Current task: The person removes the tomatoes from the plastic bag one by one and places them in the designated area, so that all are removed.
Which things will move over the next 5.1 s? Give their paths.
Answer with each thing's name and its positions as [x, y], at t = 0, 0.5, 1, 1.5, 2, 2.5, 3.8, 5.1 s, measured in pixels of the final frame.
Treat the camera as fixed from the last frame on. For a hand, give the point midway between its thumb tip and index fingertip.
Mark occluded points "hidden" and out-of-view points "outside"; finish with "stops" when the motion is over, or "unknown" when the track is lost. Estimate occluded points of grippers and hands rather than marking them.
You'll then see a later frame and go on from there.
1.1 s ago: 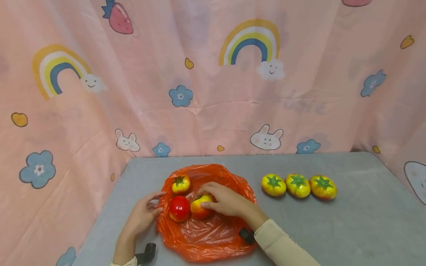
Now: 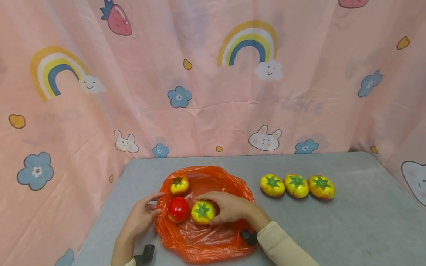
yellow-red tomato: [203, 213] [203, 212] [208, 209] [221, 218] [232, 227] [242, 231] [260, 213] [275, 208]
right hand: [208, 210] [208, 209] [213, 205] [226, 215] [235, 224] [244, 229] [264, 209] [280, 207]

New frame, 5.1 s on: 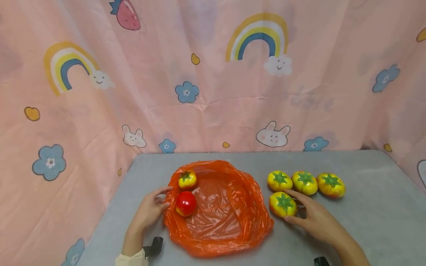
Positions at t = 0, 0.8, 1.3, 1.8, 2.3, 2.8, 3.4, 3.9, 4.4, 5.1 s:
yellow-red tomato: [186, 203] [186, 203] [186, 203] [186, 203] [186, 203] [186, 203] [186, 203] [186, 203] [191, 204] [203, 202]
right hand: [288, 204] [290, 206] [292, 205] [291, 205] [292, 204] [294, 204] [257, 195] [199, 199] [193, 205] [204, 199]

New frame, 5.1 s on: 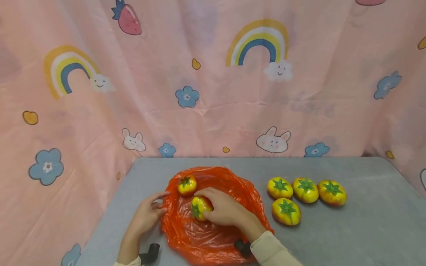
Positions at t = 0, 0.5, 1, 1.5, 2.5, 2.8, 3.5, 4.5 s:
yellow-red tomato: [202, 208] [204, 207] [205, 206] [206, 206] [211, 209] [215, 211] [232, 217] [250, 229]
right hand: [203, 205] [206, 205] [212, 204] [213, 204] [217, 208] [222, 210] [238, 217] [255, 228]

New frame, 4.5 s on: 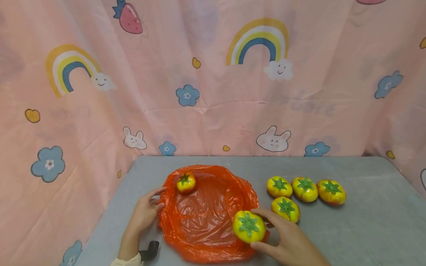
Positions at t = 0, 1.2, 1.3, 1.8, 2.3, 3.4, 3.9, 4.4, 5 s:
yellow-red tomato: [249, 227] [264, 216] [267, 214] [289, 205] [309, 205] [317, 212] stops
right hand: [253, 226] [267, 216] [271, 213] [294, 203] [313, 204] [324, 209] stops

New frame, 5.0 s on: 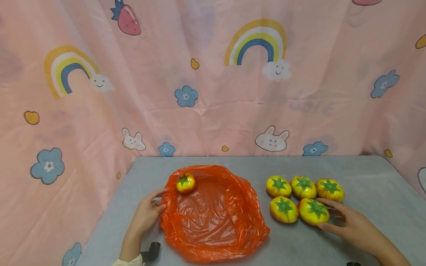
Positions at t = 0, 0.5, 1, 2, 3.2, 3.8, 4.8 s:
yellow-red tomato: [186, 183] [186, 183] [186, 183] [186, 183] [186, 193] [188, 195] [220, 206]
right hand: [321, 209] [322, 208] [322, 205] [209, 194] [196, 191] [196, 194] [228, 204]

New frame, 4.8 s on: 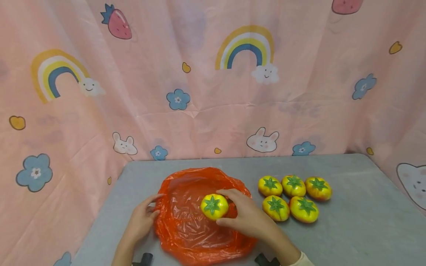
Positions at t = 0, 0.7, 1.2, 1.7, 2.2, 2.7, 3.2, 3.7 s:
yellow-red tomato: [214, 207] [244, 212] [265, 213] [271, 214] [289, 205] [320, 197] [334, 205] [332, 209]
right hand: [222, 205] [249, 210] [269, 212] [276, 213] [295, 203] [326, 192] [339, 204] [336, 208]

